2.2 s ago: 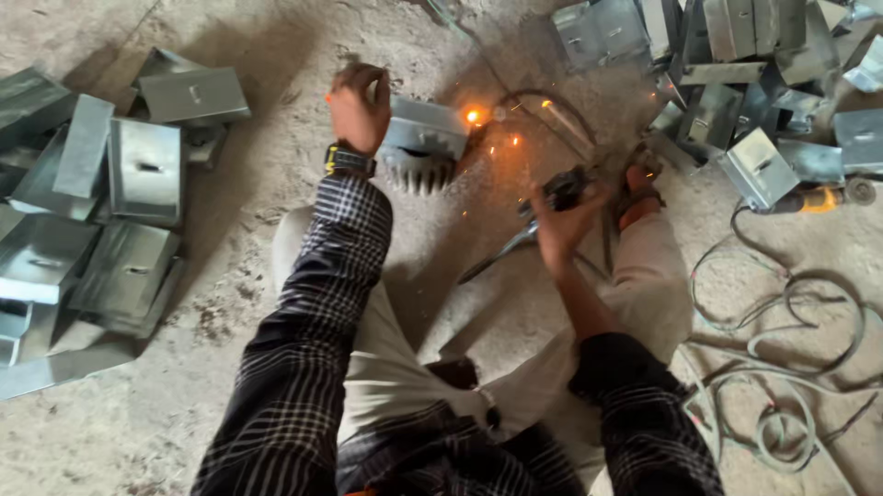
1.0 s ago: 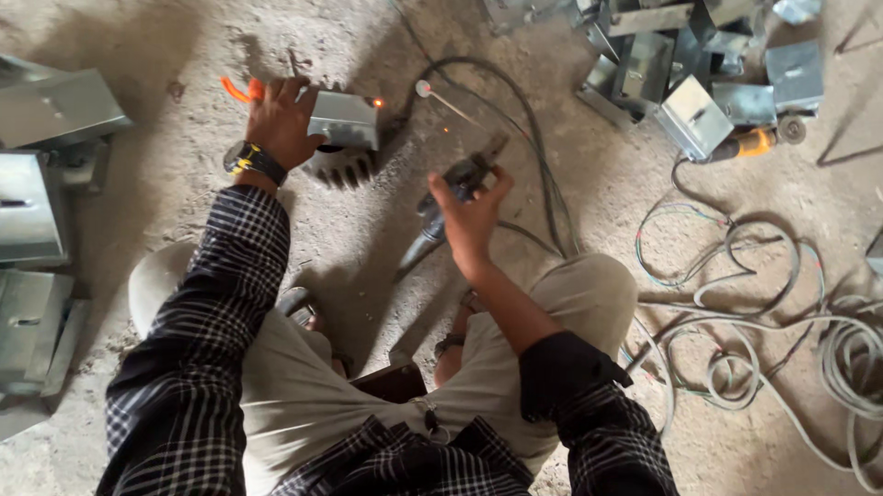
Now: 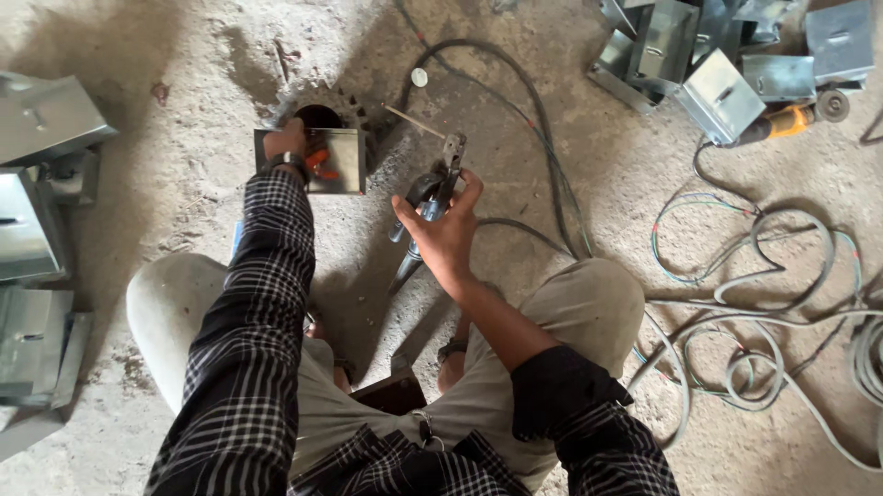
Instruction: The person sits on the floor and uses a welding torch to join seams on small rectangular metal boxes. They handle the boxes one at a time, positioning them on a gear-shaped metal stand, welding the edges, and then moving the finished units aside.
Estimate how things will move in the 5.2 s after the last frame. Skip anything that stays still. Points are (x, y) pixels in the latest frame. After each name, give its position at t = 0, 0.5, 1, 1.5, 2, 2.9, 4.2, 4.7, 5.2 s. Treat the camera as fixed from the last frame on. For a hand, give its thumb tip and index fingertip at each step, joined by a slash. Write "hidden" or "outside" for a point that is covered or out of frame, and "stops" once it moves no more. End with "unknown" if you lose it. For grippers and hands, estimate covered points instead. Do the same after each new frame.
welding electrode holder: (436, 190) (420, 197) (412, 196) (409, 195) (411, 195) (421, 200) (415, 201) (415, 201) (428, 192)
rectangular metal box: (315, 160) (301, 127) (289, 136) (289, 136) (292, 135) (296, 135) hidden hidden (313, 136)
left hand: (296, 116)/(301, 131) (287, 109)/(292, 112) (145, 127)/(121, 133) (140, 125)/(116, 125) (154, 119)/(130, 122) (273, 118)/(276, 122) unknown
right hand: (397, 199)/(452, 171) (387, 217)/(432, 174) (380, 219)/(421, 173) (379, 220)/(420, 171) (381, 222)/(416, 178) (383, 221)/(437, 184) (378, 229)/(424, 189) (380, 228)/(425, 187) (390, 213)/(444, 177)

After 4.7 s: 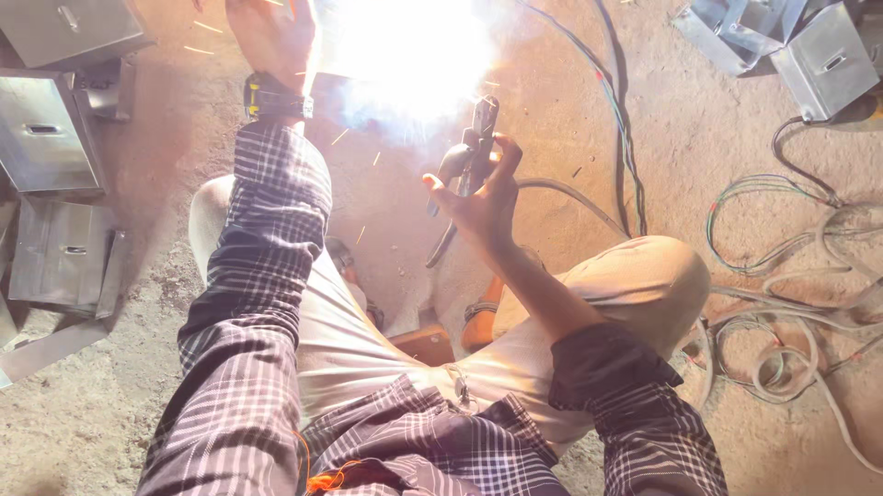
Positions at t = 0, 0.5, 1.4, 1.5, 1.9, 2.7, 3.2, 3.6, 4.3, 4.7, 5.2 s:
welding electrode holder: (473, 152) (489, 143) (507, 151) (504, 157) (505, 158) (481, 129) (442, 135) (463, 134) (456, 112) (471, 133) (473, 132)
rectangular metal box: hidden (365, 66) (423, 18) outside hidden hidden hidden hidden hidden hidden hidden
rectangular metal box: (62, 252) (62, 252) (62, 252) (62, 252) (62, 252) (62, 252) (62, 252) (77, 282) (202, 212) (153, 42) (326, 25)
shiny slotted metal box: (41, 131) (41, 131) (41, 131) (41, 131) (41, 131) (41, 131) (41, 131) (47, 160) (131, 129) stops
slotted metal box: hidden hidden hidden hidden hidden hidden hidden hidden (251, 86) (282, 85) (282, 85)
right hand: (430, 177)/(487, 137) (444, 161)/(509, 128) (472, 146)/(538, 152) (471, 148)/(539, 156) (467, 155)/(527, 159) (451, 129)/(496, 96) (423, 140)/(463, 106) (441, 130)/(483, 103) (434, 122)/(478, 74) (447, 141)/(496, 88) (437, 147)/(495, 98)

